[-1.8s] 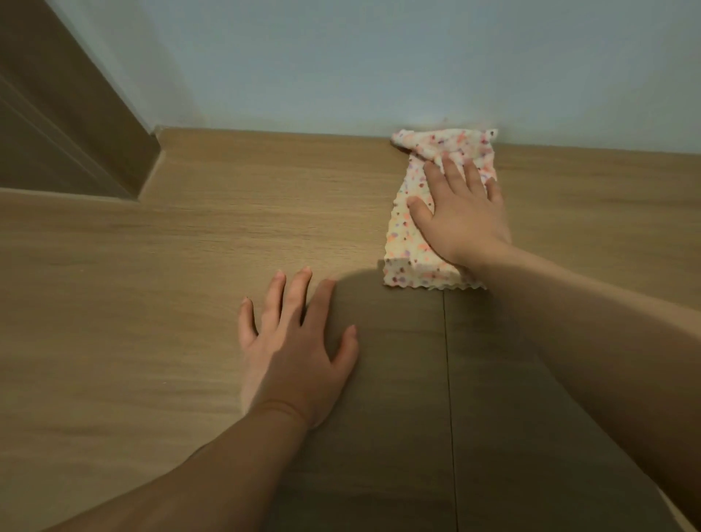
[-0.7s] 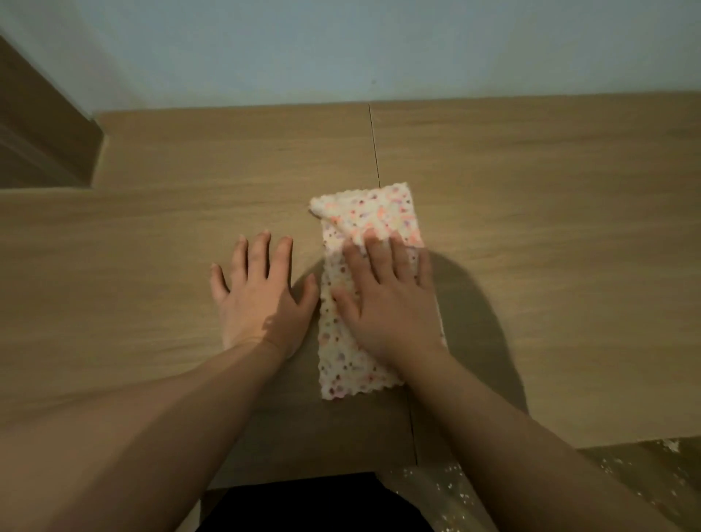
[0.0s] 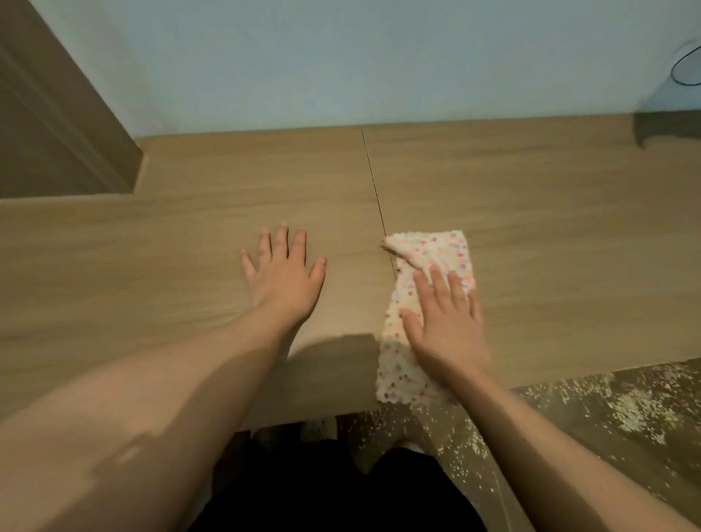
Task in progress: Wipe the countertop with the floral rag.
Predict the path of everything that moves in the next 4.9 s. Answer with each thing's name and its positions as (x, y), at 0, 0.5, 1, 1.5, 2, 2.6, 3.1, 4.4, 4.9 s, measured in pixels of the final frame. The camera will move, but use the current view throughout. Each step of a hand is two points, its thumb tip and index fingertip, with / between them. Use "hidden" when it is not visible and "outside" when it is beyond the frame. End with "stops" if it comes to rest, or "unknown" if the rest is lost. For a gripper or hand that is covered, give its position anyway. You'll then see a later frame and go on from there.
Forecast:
floral rag: (430, 317) (490, 329) (529, 329) (495, 246) (430, 164) (525, 182) (537, 194) (600, 302) (541, 322)
left hand: (318, 254)/(298, 226) (364, 307)/(338, 277) (419, 299)/(391, 267) (432, 208)/(401, 186) (441, 204)/(402, 184) (431, 205)/(400, 183) (433, 204)/(401, 182) (438, 233)/(412, 208) (448, 268)/(424, 238)
right hand: (407, 303)/(424, 263) (473, 330)/(469, 284) (507, 345)/(487, 294) (471, 237)/(471, 201) (411, 145)/(414, 120) (503, 164)/(520, 140) (514, 182)/(522, 156) (575, 287)/(588, 251) (518, 315)/(517, 270)

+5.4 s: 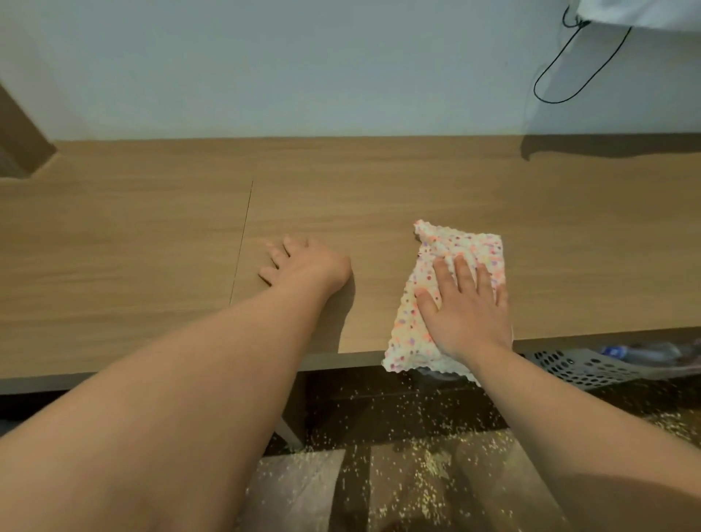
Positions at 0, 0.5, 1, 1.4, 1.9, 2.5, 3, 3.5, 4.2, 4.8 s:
floral rag: (455, 303) (466, 275) (447, 200) (430, 176) (432, 162) (488, 244) (447, 170) (448, 174) (506, 183) (429, 173)
left hand: (334, 255)/(306, 238) (392, 206)/(357, 197) (391, 204)/(360, 193) (410, 199)/(393, 179) (422, 200)/(395, 179) stops
right hand: (422, 284)/(441, 250) (436, 258)/(439, 225) (423, 188)/(427, 166) (408, 166)/(411, 147) (411, 151)/(419, 135) (462, 229)/(462, 198) (428, 160)/(436, 141) (430, 162)/(441, 144) (482, 171)/(493, 155) (411, 162)/(418, 143)

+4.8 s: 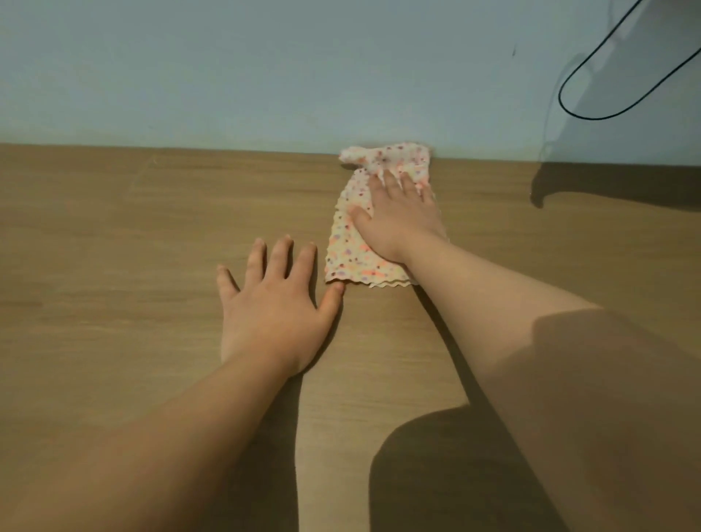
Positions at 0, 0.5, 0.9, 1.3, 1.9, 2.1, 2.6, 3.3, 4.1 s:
floral rag: (383, 216) (518, 277) (401, 253) (477, 331) (357, 500) (500, 527) outside (582, 322) (601, 327)
left hand: (338, 277)/(312, 236) (338, 275)/(312, 237) (336, 276)/(312, 239) (337, 276)/(310, 242) (297, 384)/(293, 324) (322, 438)/(295, 365) (505, 414)/(463, 342) (521, 324)/(465, 274) (512, 322)/(460, 280)
right hand: (353, 201)/(373, 169) (479, 253)/(508, 220) (368, 237)/(390, 199) (442, 310)/(465, 264) (310, 482)/(328, 390) outside/(469, 430) (592, 530)/(621, 441) (532, 295)/(564, 251) (579, 307)/(558, 262)

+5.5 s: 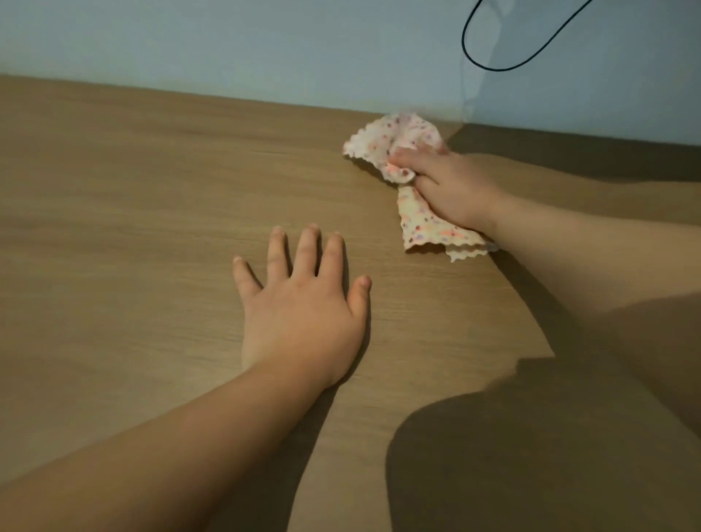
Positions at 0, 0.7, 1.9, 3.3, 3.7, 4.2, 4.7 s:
floral rag: (421, 186) (429, 482) (492, 164) (437, 331) (475, 368) (625, 492) (588, 472)
left hand: (362, 266)/(335, 219) (338, 269)/(339, 250) (374, 267)/(332, 213) (349, 260)/(330, 226) (355, 272)/(336, 254) (439, 382)/(382, 304) (456, 413)/(418, 322)
right hand: (412, 168)/(385, 150) (379, 517)/(343, 405) (473, 144)/(495, 137) (397, 300)/(415, 237) (448, 337)/(459, 273) (590, 487)/(567, 396) (549, 463)/(545, 371)

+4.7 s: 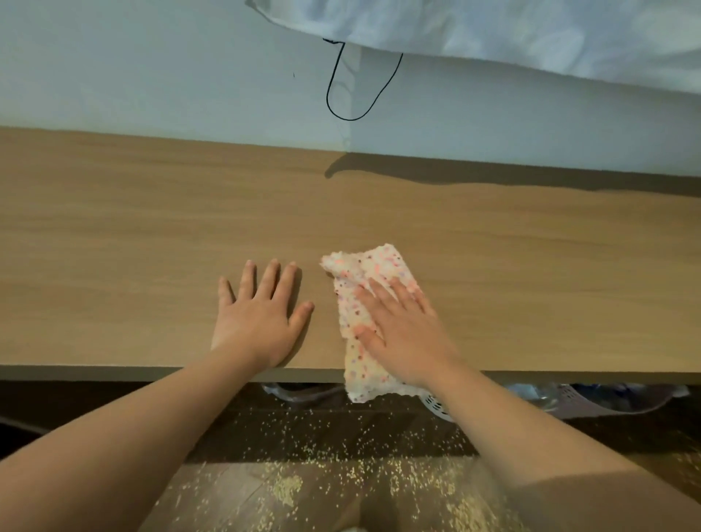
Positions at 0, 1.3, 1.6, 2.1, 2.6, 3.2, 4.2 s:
floral rag: (383, 322) (432, 296) (417, 254) (380, 200) (420, 187) (405, 246) (480, 254)
left hand: (310, 296)/(294, 256) (341, 247)/(334, 222) (349, 215)/(336, 196) (352, 211)/(338, 194) (350, 212)/(336, 192) (347, 213)/(335, 197) (347, 215)/(335, 202)
right hand: (359, 317)/(363, 275) (399, 279)/(413, 246) (390, 239)/(408, 210) (360, 187)/(370, 167) (401, 176)/(418, 161) (382, 232)/(389, 204) (455, 238)/(473, 217)

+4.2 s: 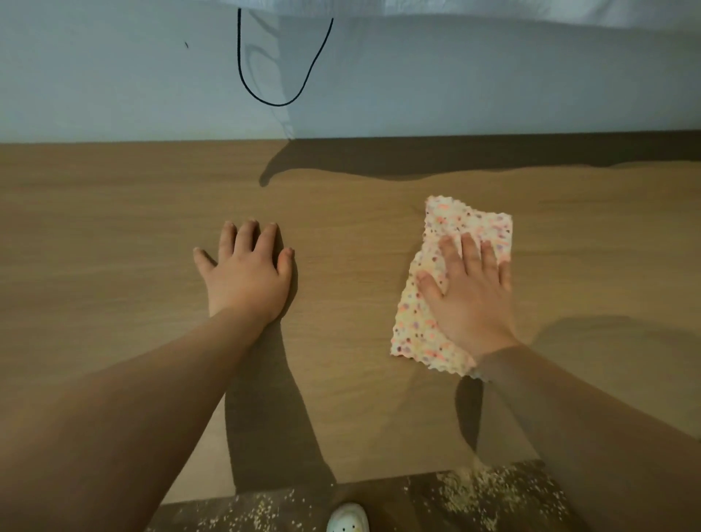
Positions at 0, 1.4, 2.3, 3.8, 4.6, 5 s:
floral rag: (457, 285) (491, 391) (401, 385) (523, 351) (551, 328) (594, 379)
left hand: (285, 247)/(272, 223) (355, 367)/(307, 337) (338, 380)/(318, 328) (462, 297)/(434, 258) stops
right hand: (425, 268)/(450, 231) (458, 383)/(468, 325) (362, 375)/(374, 315) (493, 330)/(497, 275) (532, 298)/(536, 254) (589, 360)/(545, 300)

